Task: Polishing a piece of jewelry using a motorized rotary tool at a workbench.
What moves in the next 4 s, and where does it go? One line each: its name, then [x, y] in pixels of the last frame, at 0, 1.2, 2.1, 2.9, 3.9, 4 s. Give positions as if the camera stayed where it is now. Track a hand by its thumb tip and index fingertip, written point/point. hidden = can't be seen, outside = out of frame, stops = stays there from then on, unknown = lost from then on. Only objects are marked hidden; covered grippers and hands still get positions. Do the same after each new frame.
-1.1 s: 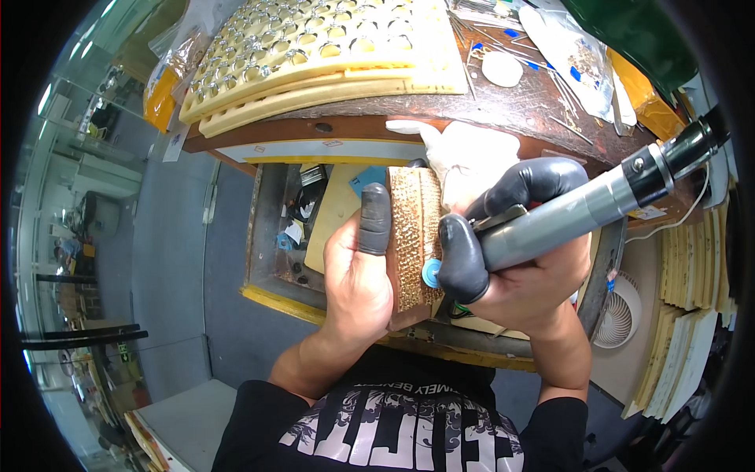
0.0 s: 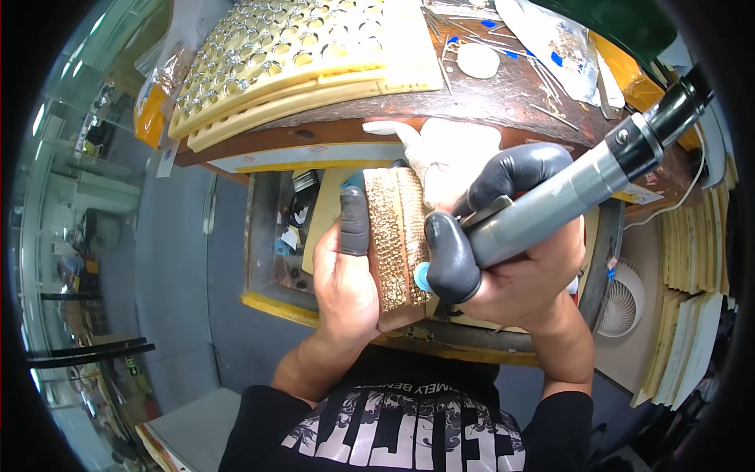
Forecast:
gray rotary tool with blue polishing disc: [564, 197] [571, 203] [571, 211] [559, 207] stops
right hand: [435, 223]/[470, 201] [448, 218]/[482, 200] [449, 210]/[475, 197] [431, 218]/[467, 201] [437, 215]/[471, 196] [438, 215]/[472, 196]

